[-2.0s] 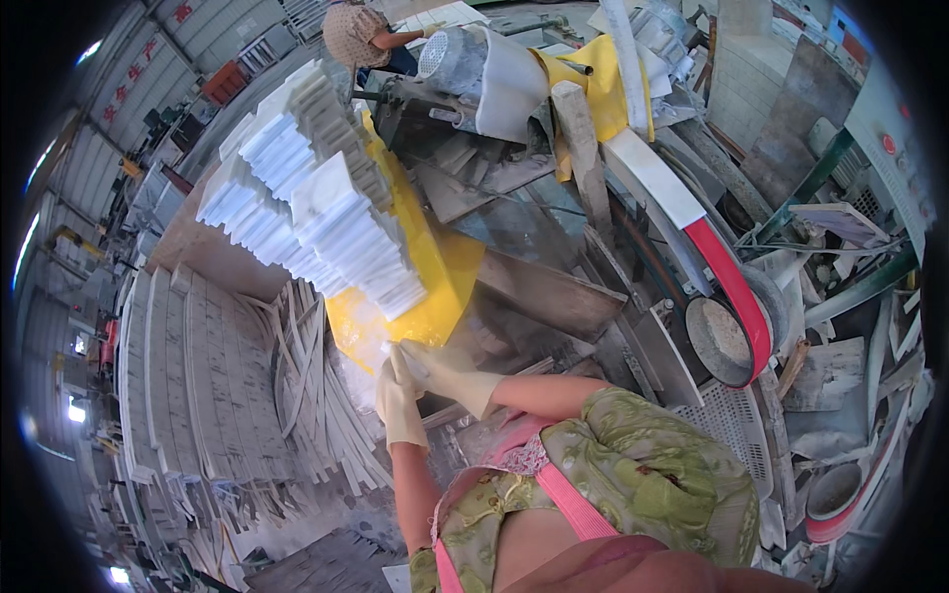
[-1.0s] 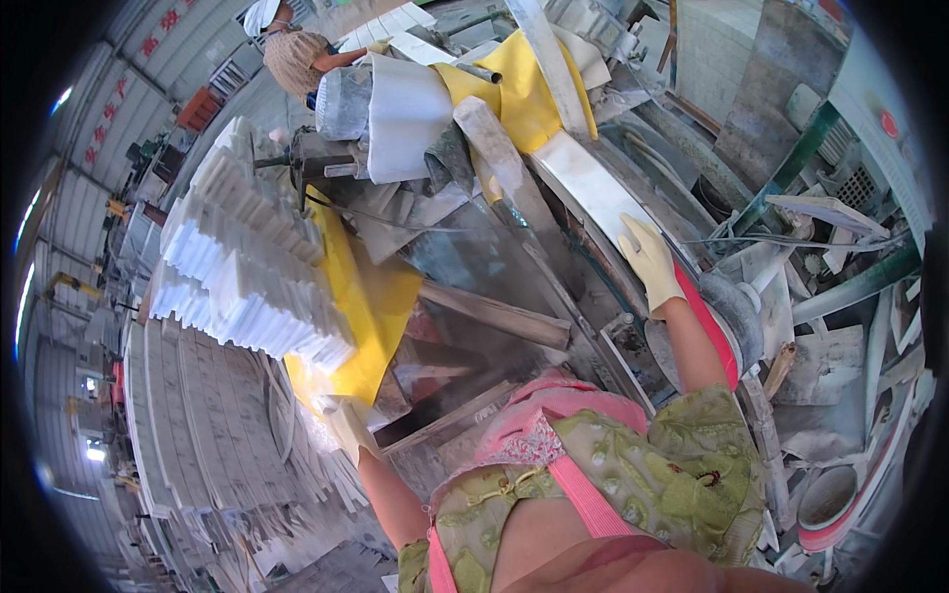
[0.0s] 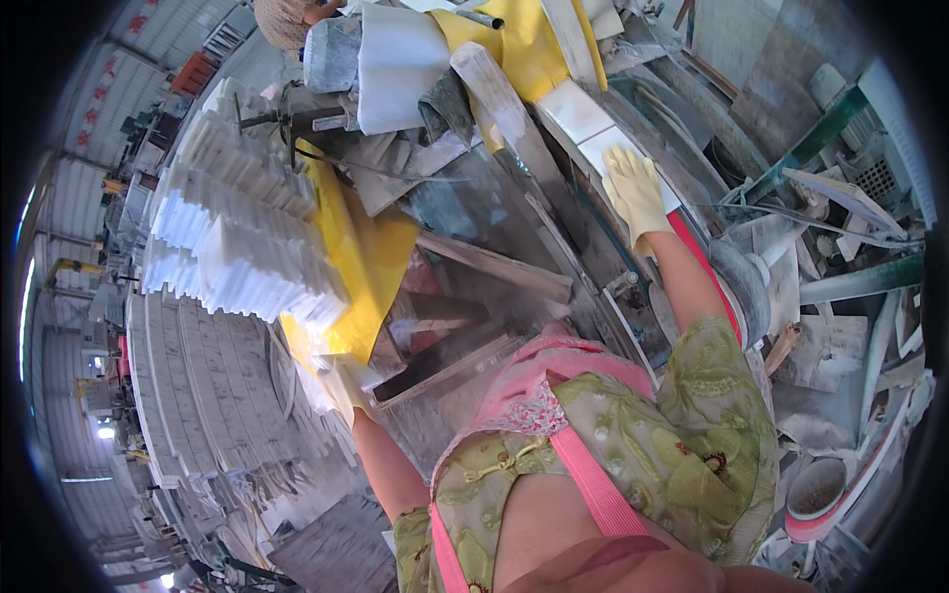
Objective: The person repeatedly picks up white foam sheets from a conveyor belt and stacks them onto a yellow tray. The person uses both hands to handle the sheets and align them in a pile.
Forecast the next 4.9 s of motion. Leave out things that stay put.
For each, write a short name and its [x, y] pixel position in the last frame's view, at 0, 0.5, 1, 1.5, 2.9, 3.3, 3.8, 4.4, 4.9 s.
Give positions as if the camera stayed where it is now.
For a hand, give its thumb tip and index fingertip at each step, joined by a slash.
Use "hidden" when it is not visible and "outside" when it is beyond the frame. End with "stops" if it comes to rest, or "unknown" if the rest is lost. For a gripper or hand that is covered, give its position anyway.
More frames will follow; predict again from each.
bunch of white square sheets: [620, 160] [637, 188] [619, 158] [599, 140] [347, 357] [346, 361] stops
bunch of white square sheets: hidden hidden hidden hidden [590, 136] [590, 136] [584, 126] [607, 150] [625, 172]
right hand: [606, 181]/[608, 152] [672, 248]/[655, 202] [653, 193]/[645, 167] [628, 176]/[610, 146] [357, 350]/[352, 347] [526, 192]/[524, 183] [567, 132]/[576, 108] [596, 176]/[601, 144] [656, 224]/[635, 183]

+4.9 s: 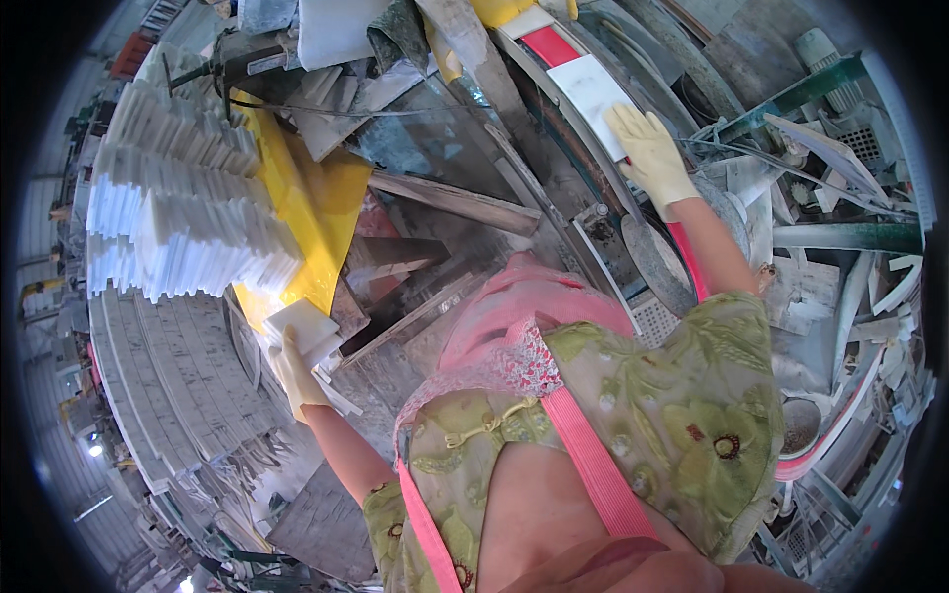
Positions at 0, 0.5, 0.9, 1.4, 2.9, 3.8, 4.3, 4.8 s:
stack of white square sheets: [313, 351] [313, 351] [313, 351] [313, 351] [301, 332] [189, 349] [125, 229] [124, 248]
bunch of white square sheets: [599, 101] [587, 87] [575, 84] [474, 122] [310, 323] hidden hidden hidden
left hand: [287, 328]/[289, 330] [286, 332]/[291, 334] [290, 329]/[289, 338] [292, 322]/[281, 318] [302, 304]/[301, 324] [168, 382]/[177, 351] [103, 219]/[126, 206] [113, 223]/[111, 225]
right hand: [631, 156]/[610, 113] [608, 107]/[596, 79] [584, 96]/[565, 63] [474, 109]/[473, 102] [354, 326]/[335, 291] [325, 257]/[325, 246] [123, 183]/[129, 166] [129, 244]/[121, 195]

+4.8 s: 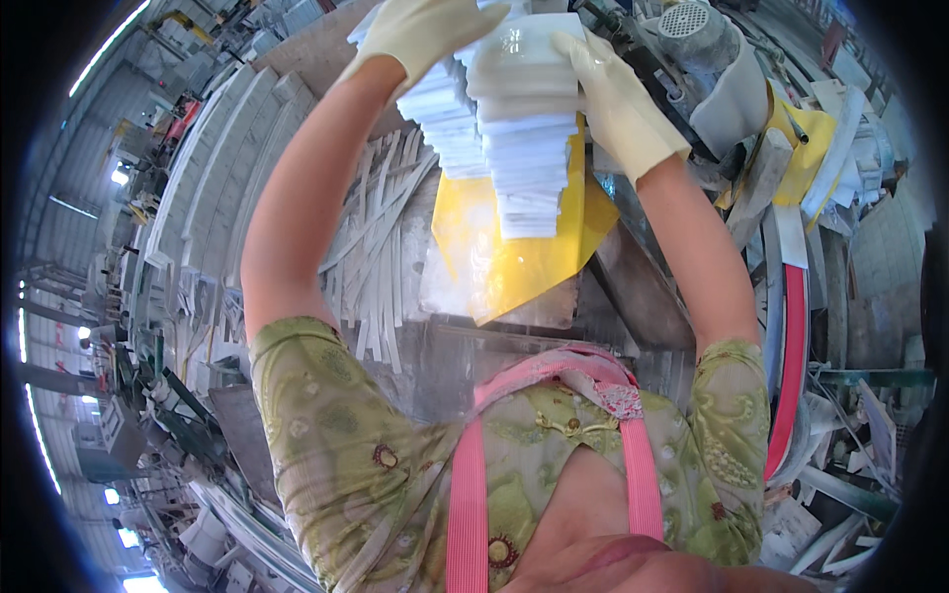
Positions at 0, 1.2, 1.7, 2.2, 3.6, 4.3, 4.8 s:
left hand: [504, 28]/[465, 22] [466, 22]/[496, 30] [514, 291]/[529, 278] [566, 323]/[578, 319] [542, 261]/[529, 249] [548, 265]/[537, 248] [536, 260]/[522, 244]
right hand: [532, 66]/[543, 24] [564, 24]/[551, 9] [657, 250]/[632, 235] [621, 297]/[605, 300] [753, 342]/[756, 333] [734, 356]/[740, 358] [727, 361]/[733, 370]

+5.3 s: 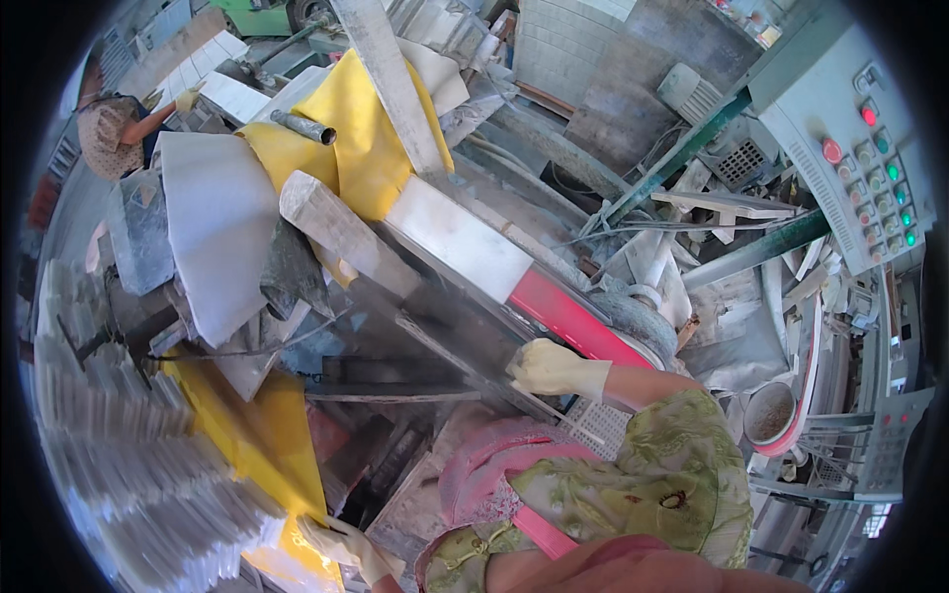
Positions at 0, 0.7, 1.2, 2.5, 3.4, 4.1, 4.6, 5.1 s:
left hand: [319, 518]/[301, 517] [301, 511]/[290, 521] [320, 521]/[303, 519] [318, 514]/[300, 512] [321, 505]/[301, 505] [314, 508]/[296, 508] [320, 519]/[303, 517] [330, 525]/[310, 524]
right hand: [517, 386]/[529, 372] [522, 388]/[527, 374] [521, 386]/[532, 378] [513, 380]/[527, 370] [514, 371]/[527, 365] [508, 380]/[523, 371] [514, 383]/[525, 376] [539, 387]/[525, 372]

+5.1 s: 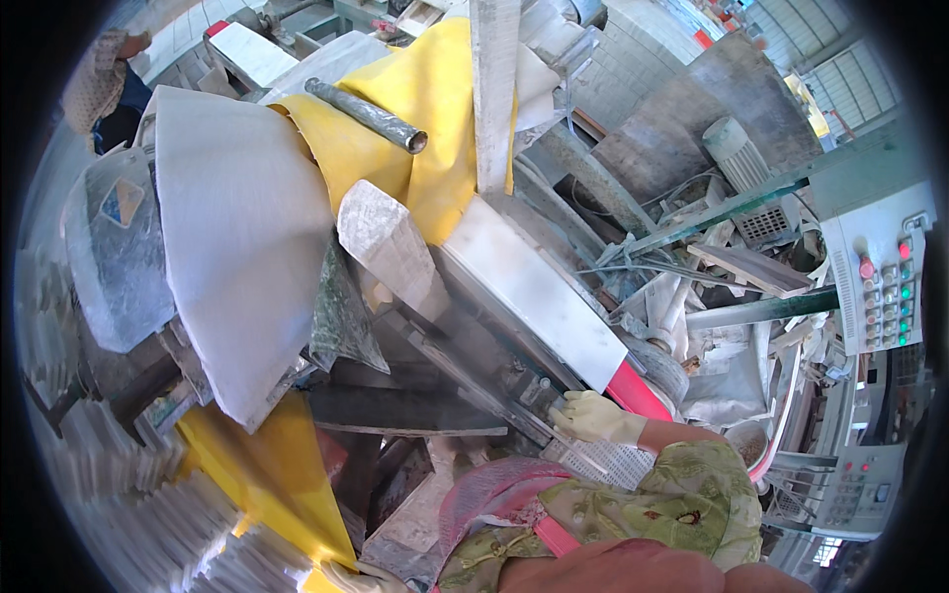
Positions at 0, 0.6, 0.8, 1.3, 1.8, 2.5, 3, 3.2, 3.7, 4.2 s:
bunch of white square sheets: [593, 353] [593, 353] [593, 353] [593, 353] [593, 353] [604, 358] [582, 340] [575, 330] [581, 324] [351, 558]
left hand: [348, 561]/[328, 561] [339, 549]/[318, 550] [335, 549]/[315, 551] [327, 545]/[306, 544] [332, 535]/[308, 535] [324, 533]/[303, 534] [327, 532]/[304, 533] [330, 534]/[307, 534] [336, 529]/[314, 532] [332, 554]/[316, 543]
right hand: [565, 425]/[553, 411] [557, 428]/[559, 415] [552, 422]/[562, 414] [543, 418]/[552, 409] [619, 388]/[616, 355] [606, 354]/[603, 334] [571, 360]/[562, 322] [564, 355]/[562, 314] [576, 324]/[570, 301] [345, 538]/[338, 519]

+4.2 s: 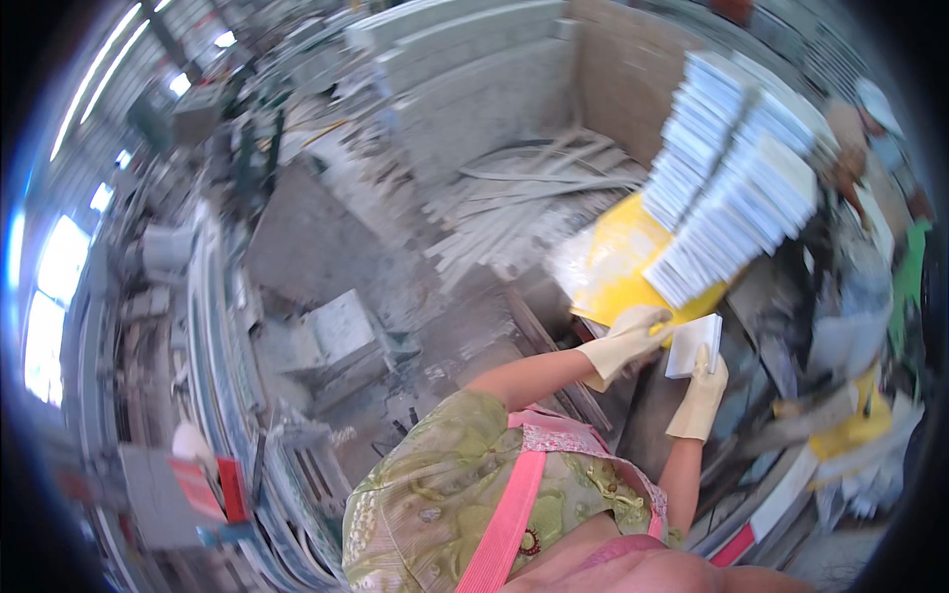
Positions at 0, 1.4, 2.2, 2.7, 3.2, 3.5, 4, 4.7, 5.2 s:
bunch of white square sheets: [692, 347] [611, 291] [627, 305] stops
left hand: [672, 328]/[666, 316] [611, 269]/[601, 255] [613, 281]/[609, 259] [621, 284]/[616, 267] [618, 272]/[615, 258] [620, 265]/[616, 254] [623, 266]/[619, 257] [619, 261]/[614, 254] [624, 281]/[616, 263]
right hand: [704, 349]/[698, 347] [732, 548]/[741, 546] [720, 536]/[751, 527] [722, 536]/[752, 531] [720, 537]/[750, 531] [719, 537]/[748, 533] [717, 538]/[745, 536] [712, 543]/[740, 539] [738, 545]/[756, 538]

